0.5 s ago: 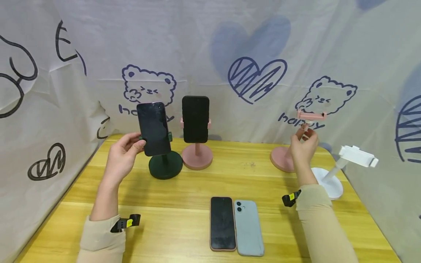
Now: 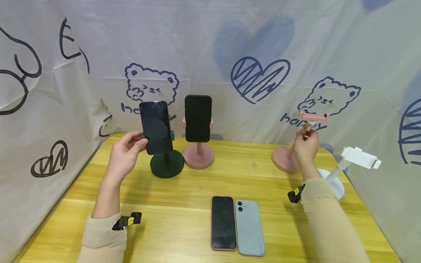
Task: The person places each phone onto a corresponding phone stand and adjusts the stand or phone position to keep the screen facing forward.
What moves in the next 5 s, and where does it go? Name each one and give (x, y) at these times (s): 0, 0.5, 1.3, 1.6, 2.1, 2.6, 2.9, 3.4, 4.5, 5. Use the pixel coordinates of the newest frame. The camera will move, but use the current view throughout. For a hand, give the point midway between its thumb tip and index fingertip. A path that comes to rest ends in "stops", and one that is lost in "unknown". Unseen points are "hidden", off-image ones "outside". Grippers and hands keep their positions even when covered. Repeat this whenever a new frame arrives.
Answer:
pink phone stand: (297, 142) (281, 142) (239, 142) (233, 142) stops
left hand: (148, 135) (148, 135) (148, 135) (148, 135) (144, 129) (155, 119) (188, 118) (227, 118) (229, 111) (230, 116)
right hand: (297, 130) (280, 132) (238, 131) (232, 130) (232, 131) stops

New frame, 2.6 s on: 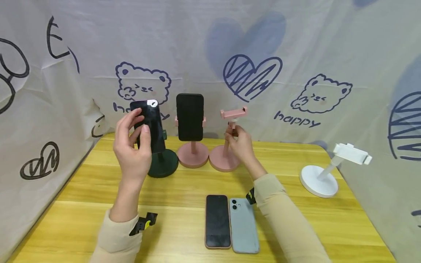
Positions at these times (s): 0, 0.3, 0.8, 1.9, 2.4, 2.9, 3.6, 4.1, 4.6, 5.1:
left hand: (146, 119) (179, 118) (219, 117) (222, 110) (223, 114) (224, 128) stops
right hand: (225, 131) (225, 131) (225, 131) (225, 132) (225, 133) (226, 131) (228, 130) (227, 131) (228, 133) (226, 153)

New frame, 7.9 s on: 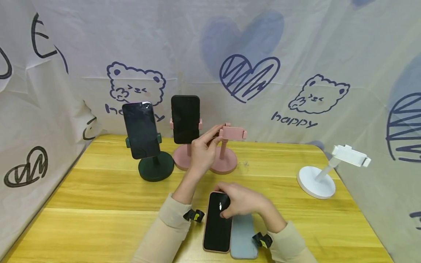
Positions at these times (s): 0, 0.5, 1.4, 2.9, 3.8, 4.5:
phone in pink case: (218, 222) (221, 212) (239, 172) (252, 155) (253, 145) (259, 138)
left hand: (221, 131) (221, 131) (222, 129) (239, 152) (239, 145) (221, 129)
right hand: (215, 201) (220, 192) (244, 160) (261, 144) (252, 146) (259, 140)

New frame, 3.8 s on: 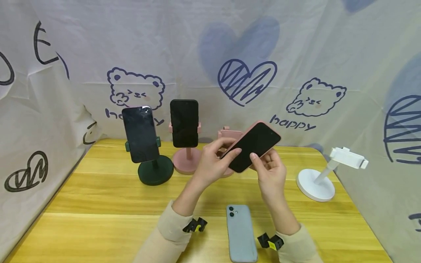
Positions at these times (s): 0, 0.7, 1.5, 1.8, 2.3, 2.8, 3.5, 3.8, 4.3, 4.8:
pink phone stand: (227, 137) (227, 137) (227, 137) (227, 137) (227, 137) (218, 145) stops
phone in pink case: (251, 148) (257, 140) (256, 119) (255, 117) (249, 117) (243, 114) (242, 114) (242, 114) (242, 114) (239, 116)
left hand: (237, 148) (220, 132) (220, 134) (220, 134) (220, 134) (218, 134) stops
right hand: (250, 148) (257, 143) (254, 125) (252, 123) (247, 121) (243, 117) (241, 119) stops

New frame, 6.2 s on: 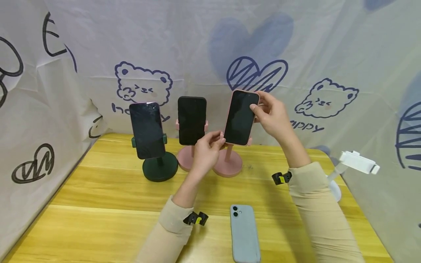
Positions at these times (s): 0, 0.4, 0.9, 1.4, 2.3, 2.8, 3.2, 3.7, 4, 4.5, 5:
pink phone stand: (230, 150) (230, 150) (229, 151) (229, 151) (229, 154) (229, 162) stops
phone in pink case: (241, 118) (240, 119) (239, 120) (239, 122) (238, 126) (237, 136) stops
right hand: (248, 102) (245, 104) (244, 106) (245, 106) (243, 111) (242, 119) (242, 119) (250, 118) (273, 123) (310, 147) (332, 164)

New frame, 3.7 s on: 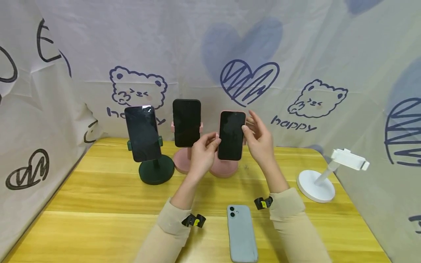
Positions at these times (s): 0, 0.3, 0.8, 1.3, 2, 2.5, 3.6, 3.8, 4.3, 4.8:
white phone stand: (328, 172) (328, 172) (328, 172) (328, 172) (329, 170) (324, 169) (283, 161) (277, 159) (261, 160) (261, 159)
right hand: (244, 119) (266, 124) (303, 146) (325, 162) (323, 161) (316, 160) (278, 153) (272, 152) (258, 153) (257, 153)

